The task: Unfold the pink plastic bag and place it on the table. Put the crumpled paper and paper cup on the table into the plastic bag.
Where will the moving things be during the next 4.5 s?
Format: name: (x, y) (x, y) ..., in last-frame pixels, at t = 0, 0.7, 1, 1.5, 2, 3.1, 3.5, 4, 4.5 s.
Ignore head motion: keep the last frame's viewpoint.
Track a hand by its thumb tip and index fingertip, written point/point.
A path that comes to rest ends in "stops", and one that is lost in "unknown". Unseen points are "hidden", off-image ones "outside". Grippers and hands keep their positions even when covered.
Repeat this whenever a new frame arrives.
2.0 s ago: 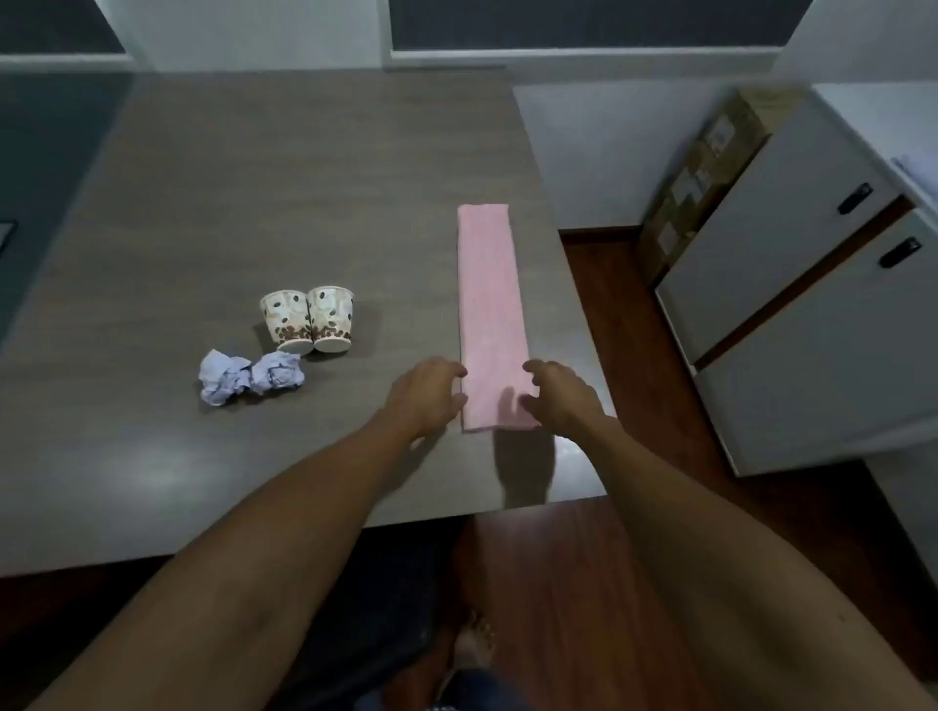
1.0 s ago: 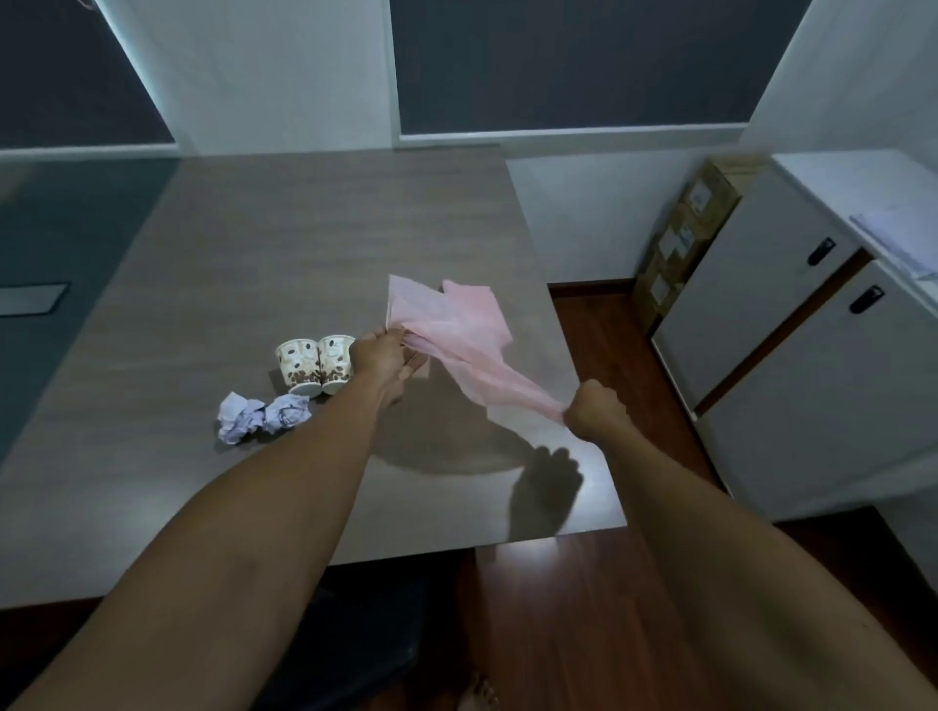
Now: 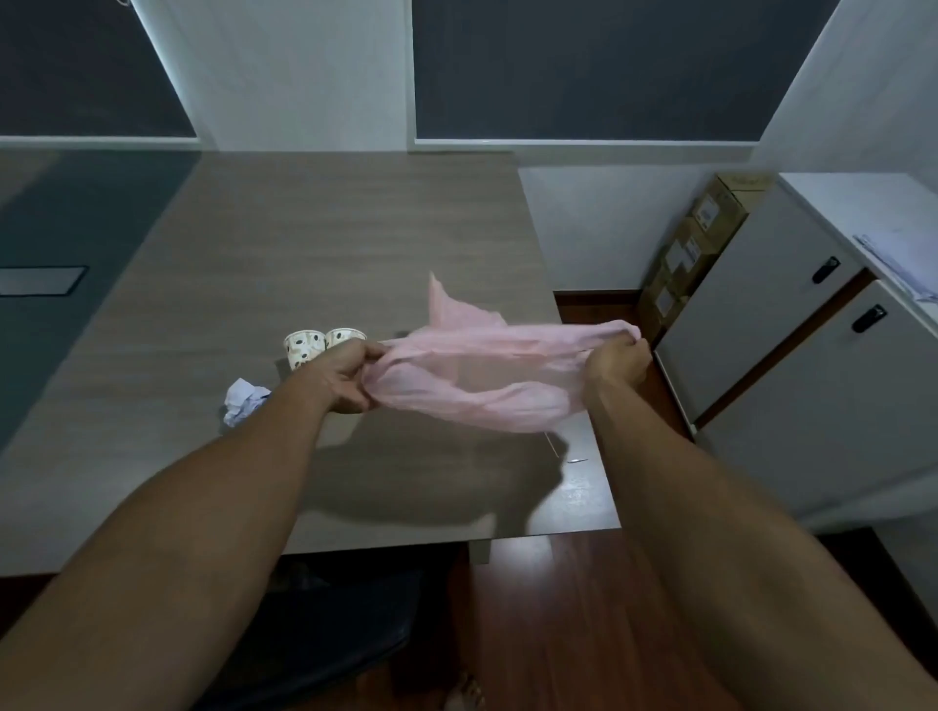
pink plastic bag: (491, 369) (493, 348) (473, 379) (455, 347) (462, 339) (471, 405) (415, 320) (76, 232) (94, 360)
crumpled paper ball: (243, 400) (243, 400) (243, 400) (243, 400) (243, 400) (243, 400) (243, 400) (243, 400) (234, 418)
left hand: (390, 364)/(407, 358) (466, 360)/(445, 302) (409, 319)/(424, 305) (358, 287)/(355, 292) (353, 334)/(369, 333) (362, 423)/(368, 385) (307, 293)/(306, 270) outside outside
right hand: (632, 336)/(622, 336) (545, 309)/(521, 311) (597, 293)/(585, 322) (562, 362)/(570, 341) (569, 356)/(558, 329) (557, 412)/(555, 384) (520, 323)/(489, 256) (230, 249)/(197, 191) (234, 428)/(221, 400)

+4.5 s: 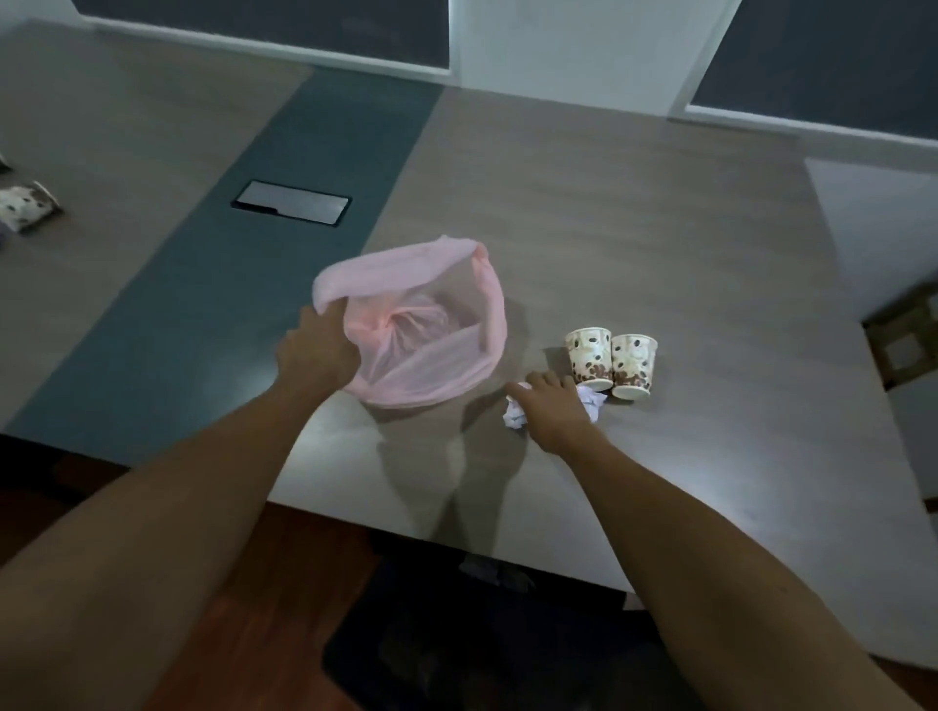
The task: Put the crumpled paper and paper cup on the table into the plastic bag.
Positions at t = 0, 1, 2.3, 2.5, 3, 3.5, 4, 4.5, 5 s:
pink plastic bag: (419, 323) (443, 353) (458, 343) (452, 345) (458, 343) (452, 343) (442, 345) (440, 352) (493, 340)
crumpled paper ball: (517, 409) (429, 362) stops
crumpled paper ball: (589, 402) (587, 403) (474, 356) stops
patterned paper cup: (589, 356) (589, 356) (575, 311) (514, 300) (631, 359) stops
patterned paper cup: (633, 365) (633, 365) (633, 365) (633, 365) (633, 365) (602, 317) (400, 330) (556, 373) (556, 373)
left hand: (342, 342)/(335, 294) (388, 341)/(382, 310) (402, 276)/(416, 248) (399, 276)/(414, 248) (418, 299)/(418, 250) (366, 308)/(377, 284) (363, 328)/(378, 284) (365, 341)/(362, 300) (412, 340)/(414, 268)
right hand: (524, 423)/(509, 387) (575, 441)/(565, 408) (552, 330)/(589, 298) (503, 317)/(537, 319) (551, 333)/(570, 319) (584, 337)/(624, 307) (411, 374)/(413, 324) (511, 333)/(546, 335) (601, 326)/(600, 340)

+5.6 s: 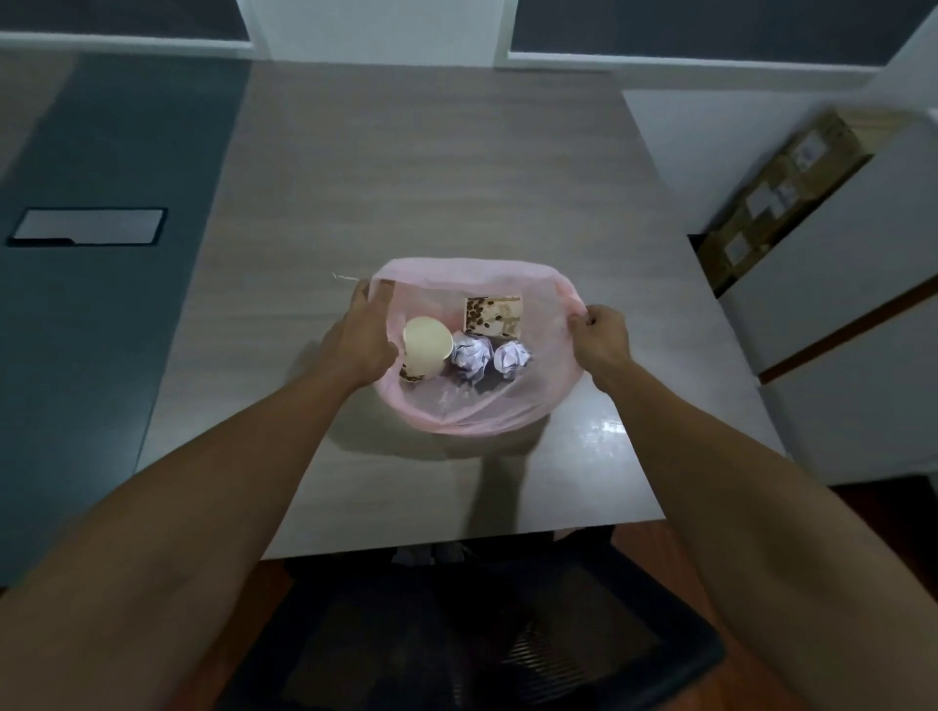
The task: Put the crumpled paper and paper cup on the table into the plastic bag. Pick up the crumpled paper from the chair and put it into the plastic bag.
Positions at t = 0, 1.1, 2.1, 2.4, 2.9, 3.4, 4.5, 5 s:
black mesh office chair: (469, 630) (469, 630) (483, 659) outside outside outside outside outside
crumpled paper ball: hidden hidden hidden hidden outside outside (353, 668) (343, 702)
crumpled paper ball: hidden hidden hidden hidden outside outside (327, 643) (346, 599)
left hand: (388, 351)/(394, 284) (435, 597)/(395, 551) outside outside outside outside (372, 687)/(340, 682) outside
right hand: (578, 318)/(572, 334) (640, 447)/(618, 419) (653, 663)/(644, 659) outside outside outside (347, 649)/(327, 645) (361, 622)/(360, 596)

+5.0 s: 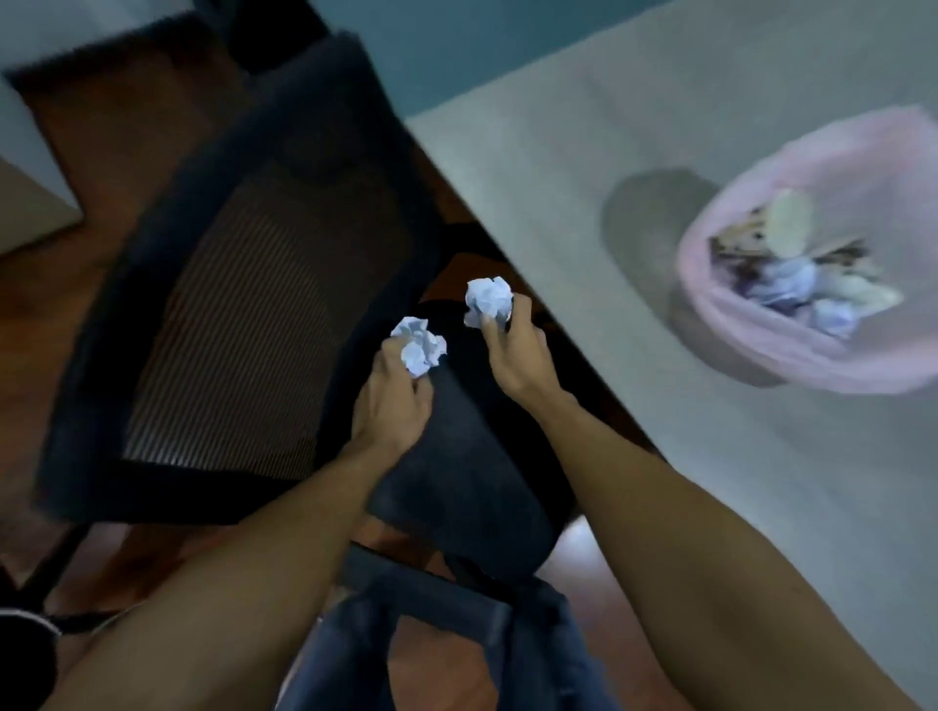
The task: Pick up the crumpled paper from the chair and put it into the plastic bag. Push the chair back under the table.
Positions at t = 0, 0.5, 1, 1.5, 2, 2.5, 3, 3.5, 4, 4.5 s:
black mesh office chair: (330, 381) (330, 381) (330, 381) (330, 381) (330, 381) (351, 364) (375, 349) (444, 396) (530, 421) (562, 423)
crumpled paper ball: (418, 346) (731, 228) (788, 284) (752, 294) stops
crumpled paper ball: (488, 301) (870, 259) (839, 276) (838, 269) (870, 284) stops
left hand: (425, 377)/(406, 343) (718, 282)/(700, 223) (751, 282)/(792, 247) (736, 235)/(740, 218) (430, 140)/(441, 122) (234, 149)/(254, 98) (241, 141)/(265, 107) (305, 239)/(317, 179) (444, 313)/(428, 267) (542, 351)/(519, 332)
right hand: (489, 315)/(499, 308) (878, 280)/(889, 287) (897, 307)/(911, 280) (899, 292)/(895, 274) (586, 334)/(597, 326) (3, 424)/(227, 352) (45, 469)/(200, 402) (328, 586)/(359, 479) outside/(644, 660) outside

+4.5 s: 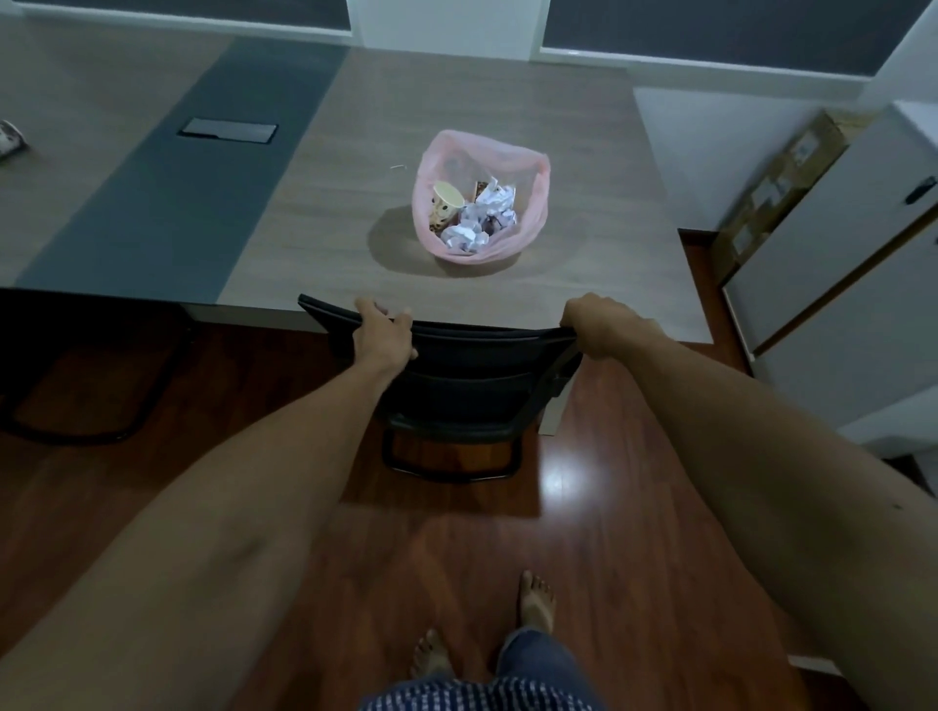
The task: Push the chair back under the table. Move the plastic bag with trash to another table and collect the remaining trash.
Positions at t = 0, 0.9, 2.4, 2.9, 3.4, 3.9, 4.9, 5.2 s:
pink plastic bag: (479, 198) (479, 198) (249, 168) outside outside outside outside outside
black mesh office chair: (457, 375) (452, 399) (452, 399) hidden hidden hidden hidden hidden
left hand: (399, 310)/(384, 314) (428, 199)/(423, 194) (166, 166)/(145, 108) outside outside outside outside outside
right hand: (591, 339)/(583, 338) (552, 232)/(551, 211) (307, 149)/(303, 113) (65, 150)/(42, 106) outside outside outside outside

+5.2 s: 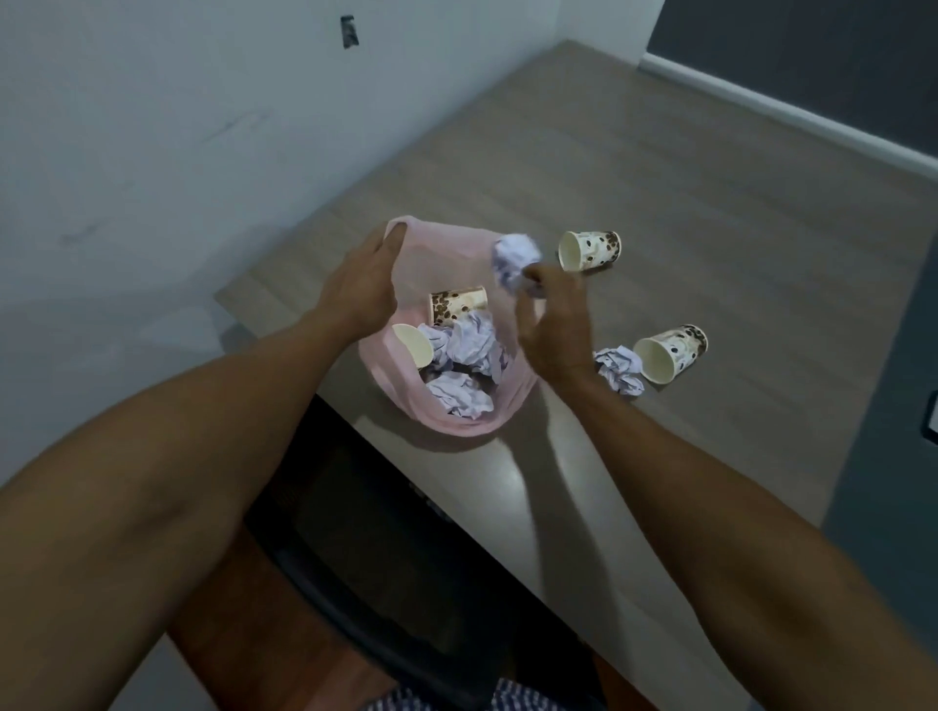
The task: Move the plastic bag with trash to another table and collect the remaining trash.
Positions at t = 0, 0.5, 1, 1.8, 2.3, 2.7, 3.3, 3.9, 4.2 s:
pink plastic bag: (451, 325) (456, 326) (463, 330) (455, 336) (467, 330) (510, 288) (511, 292) stops
crumpled paper ball: (514, 261) (425, 306) (425, 306) (425, 306) (425, 306) (425, 306) (425, 306) hidden hidden
crumpled paper ball: (620, 369) (620, 369) (586, 380) (439, 380) (514, 335) stops
patterned paper cup: (589, 251) (589, 251) (589, 251) (589, 251) (589, 251) (589, 251) (594, 230) (502, 267) (508, 265)
left hand: (376, 284)/(399, 224) (386, 284)/(410, 227) (405, 295)/(411, 245) (377, 311)/(395, 249) (391, 302)/(395, 239) (426, 281)/(431, 216) (437, 274)/(427, 224) (440, 279)/(440, 217) (452, 281)/(450, 221)
right hand: (526, 291)/(528, 281) (530, 328)/(525, 300) (605, 390)/(600, 371) (455, 362)/(459, 334) (563, 327)/(553, 333) (599, 255)/(585, 279) (589, 240)/(614, 223) (484, 285)/(504, 265) (605, 296)/(630, 269)

